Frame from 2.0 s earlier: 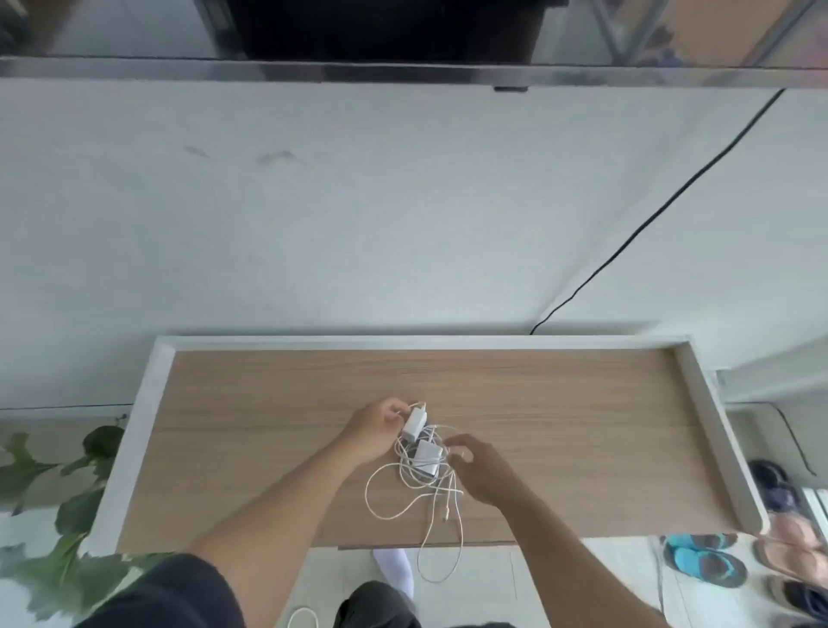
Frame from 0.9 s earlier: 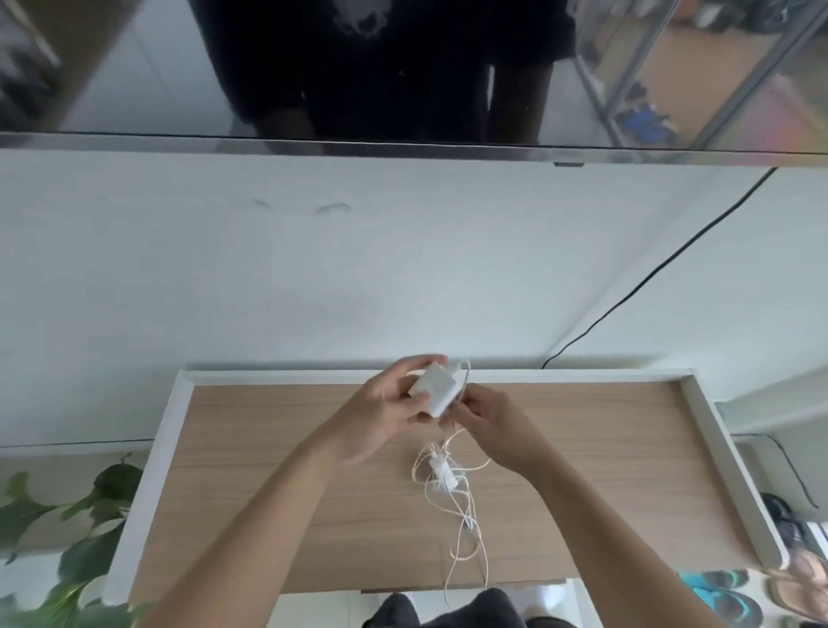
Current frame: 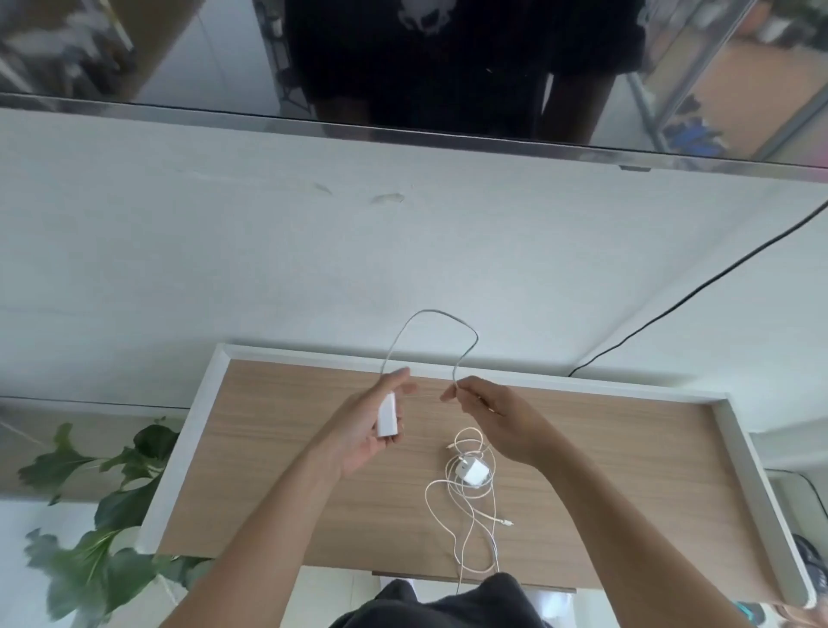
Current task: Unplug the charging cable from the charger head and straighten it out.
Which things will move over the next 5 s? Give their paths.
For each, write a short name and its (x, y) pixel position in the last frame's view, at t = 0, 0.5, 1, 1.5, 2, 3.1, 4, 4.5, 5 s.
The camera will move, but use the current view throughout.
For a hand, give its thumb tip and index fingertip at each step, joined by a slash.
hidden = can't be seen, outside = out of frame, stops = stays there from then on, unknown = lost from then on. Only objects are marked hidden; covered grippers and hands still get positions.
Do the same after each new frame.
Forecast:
white charger with cable: (387, 414) (410, 412) (373, 374) (329, 409) (315, 452) (298, 469) (310, 449) (325, 415) (300, 424)
white charger with long cable: (474, 471) (474, 471) (474, 471) (474, 471) (474, 471) (474, 471) (474, 471) (474, 471) (446, 446)
left hand: (410, 374)/(420, 393) (443, 373)/(458, 389) (390, 345)/(395, 362) (340, 374)/(336, 389) (336, 456)/(321, 432) (336, 314)/(347, 323) (317, 442)/(297, 438) (335, 413)/(329, 397) (450, 471)/(429, 450)
right hand: (465, 393)/(448, 403) (449, 412)/(435, 426) (442, 410)/(437, 427) (453, 418)/(449, 432) (446, 423)/(443, 434) (469, 405)/(462, 423) (563, 442)/(553, 454) (601, 413)/(620, 392) (561, 448)/(565, 425)

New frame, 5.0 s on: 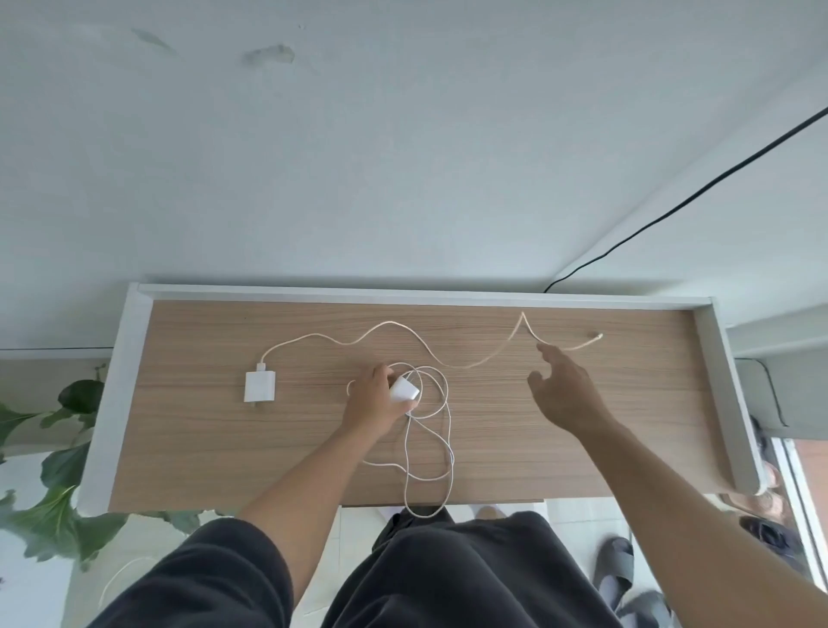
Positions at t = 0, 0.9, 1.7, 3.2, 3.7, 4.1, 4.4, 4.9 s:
white charger with long cable: (404, 390) (225, 452) (128, 436) (98, 484) (157, 485) (286, 482) (374, 466) (465, 471)
left hand: (416, 403)/(394, 383) (300, 378)/(306, 383) (218, 383)/(220, 399) (304, 362)/(315, 351) (366, 345)/(361, 361) (400, 328)/(397, 313) (579, 421)/(565, 408) (491, 426)/(475, 445)
right hand: (534, 376)/(540, 349) (368, 403)/(362, 422) (387, 399)/(402, 405) (430, 381)/(431, 389) (476, 373)/(476, 384) (562, 373)/(557, 383) (589, 363)/(574, 372) (636, 350)/(626, 360)

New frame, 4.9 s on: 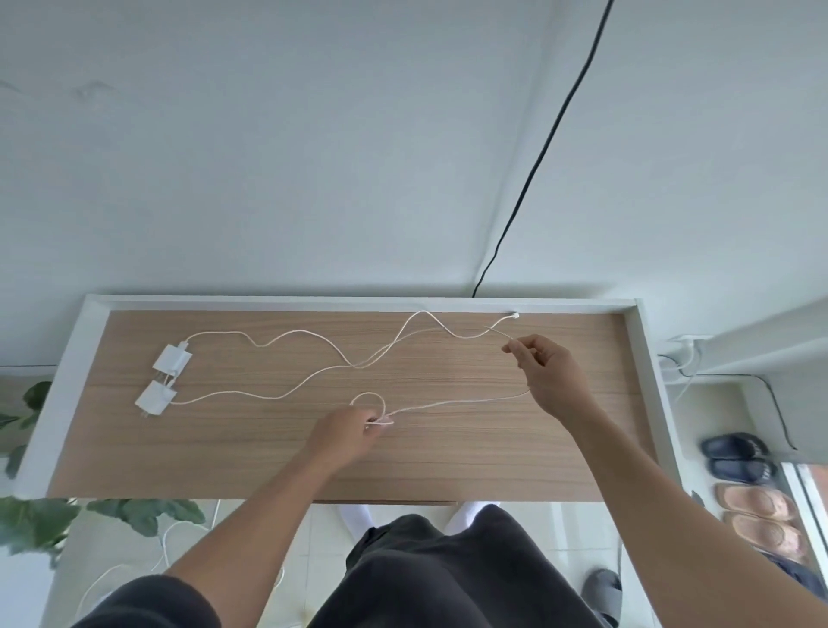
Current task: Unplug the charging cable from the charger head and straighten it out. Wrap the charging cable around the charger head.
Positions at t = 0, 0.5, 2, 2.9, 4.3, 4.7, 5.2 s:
white charger with long cable: (155, 398) (165, 397) (143, 398) (184, 371) (212, 323) (224, 354) (235, 372)
left hand: (386, 420)/(367, 438) (402, 419)/(406, 415) (120, 424)/(135, 435) (194, 385)/(181, 373) (208, 324)/(224, 319) (208, 350)/(228, 330) (234, 355)/(227, 352)
right hand: (514, 342)/(507, 353) (497, 386)/(490, 354) (370, 404)/(372, 404) (256, 381)/(251, 373) (211, 356)/(228, 367) (242, 368)/(263, 374) (249, 322)/(246, 344)

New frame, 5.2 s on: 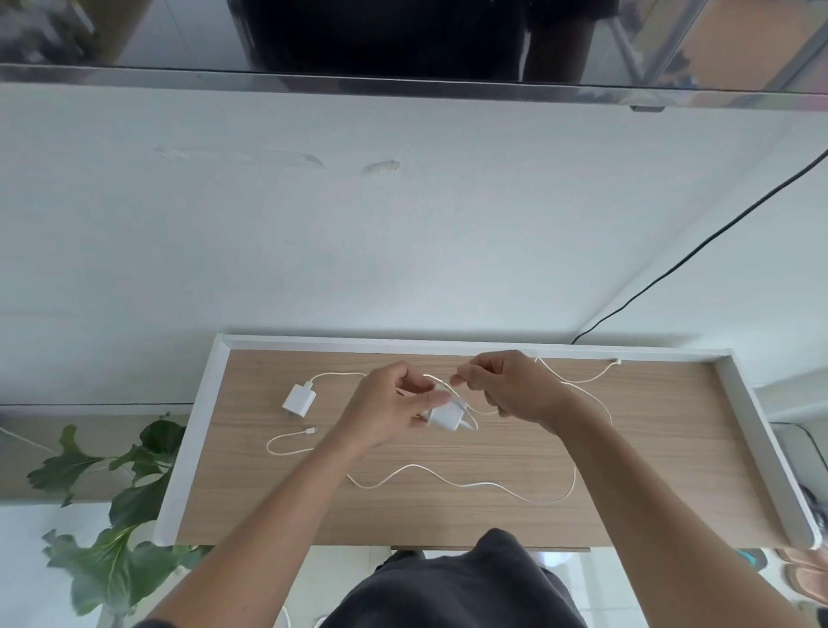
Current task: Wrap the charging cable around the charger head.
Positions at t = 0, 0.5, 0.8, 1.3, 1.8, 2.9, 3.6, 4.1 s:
white charger with long cable: (446, 412) (423, 372) (429, 358) (455, 376) (443, 387) (443, 402) (427, 352) (442, 370)
left hand: (447, 396)/(428, 393) (421, 353)/(409, 364) (418, 341)/(407, 356) (443, 354)/(442, 364) (440, 363)/(427, 361) (438, 370)/(443, 369) (412, 331)/(409, 341) (431, 344)/(436, 354)
right hand: (464, 365)/(456, 386) (437, 367)/(441, 381) (429, 370)/(433, 385) (453, 395)/(473, 406) (457, 360)/(456, 374) (463, 376)/(481, 383) (436, 373)/(438, 384) (441, 390)/(458, 410)

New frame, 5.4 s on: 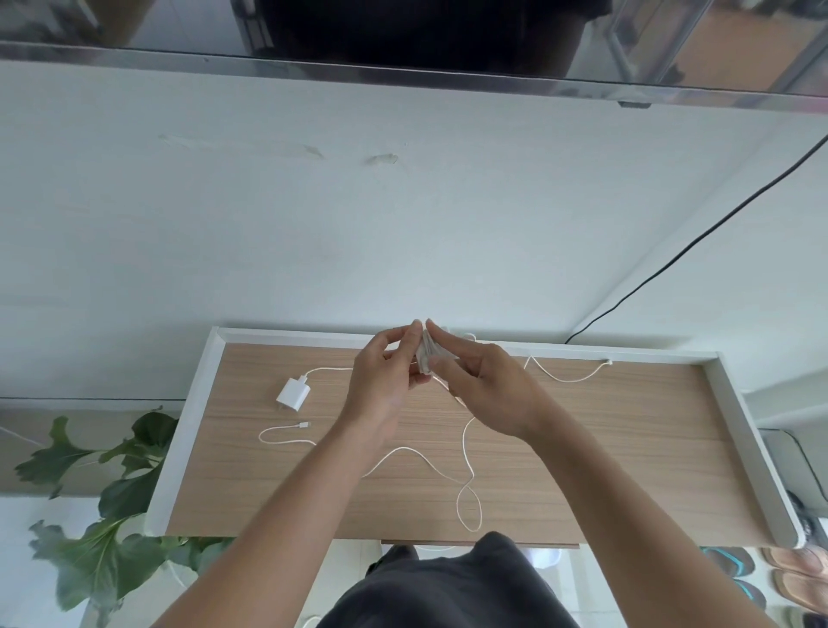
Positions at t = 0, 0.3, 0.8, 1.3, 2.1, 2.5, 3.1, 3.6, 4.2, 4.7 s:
white charger with long cable: (432, 351) (427, 348) (432, 346) (429, 347) (442, 413) (407, 371) (417, 362) (450, 413) (436, 385) (421, 358)
left hand: (416, 325)/(423, 336) (410, 322)/(425, 334) (409, 323)/(426, 340) (406, 340)/(422, 332) (429, 392)/(440, 389) (383, 366)/(399, 361) (395, 354)/(418, 344) (436, 389)/(457, 377) (432, 375)/(436, 368) (405, 351)/(424, 359)
right hand: (439, 356)/(427, 321) (448, 355)/(431, 335) (450, 361)/(440, 351) (448, 373)/(458, 388) (450, 370)/(453, 391) (425, 388)/(416, 391) (439, 383)/(445, 396) (463, 389)/(466, 398) (458, 366)/(444, 375) (445, 367)/(445, 373)

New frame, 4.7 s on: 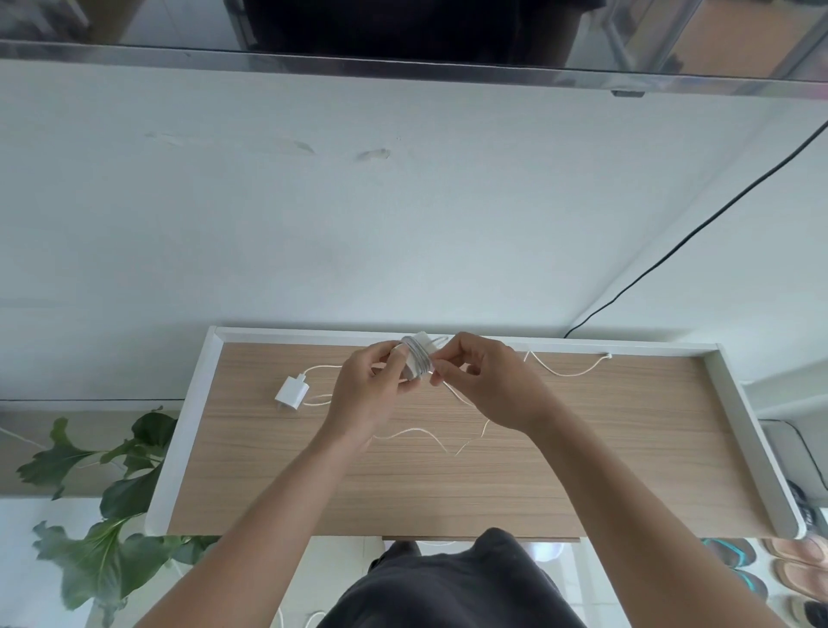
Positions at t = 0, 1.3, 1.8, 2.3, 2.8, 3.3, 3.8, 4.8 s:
white charger with long cable: (417, 355) (431, 399) (412, 362) (411, 351) (422, 356) (426, 410) (403, 357) (418, 389)
left hand: (401, 348)/(420, 356) (424, 380)/(425, 380) (402, 351)/(419, 366) (396, 345)/(408, 356) (403, 343)/(415, 354) (416, 389)/(420, 393) (389, 350)/(402, 358) (405, 376)/(414, 375)
right hand: (441, 364)/(441, 370) (447, 366)/(447, 388) (431, 373)/(433, 378) (434, 371)/(442, 378) (432, 380)/(458, 397) (441, 370)/(450, 384) (418, 374)/(429, 388) (427, 354)/(424, 374)

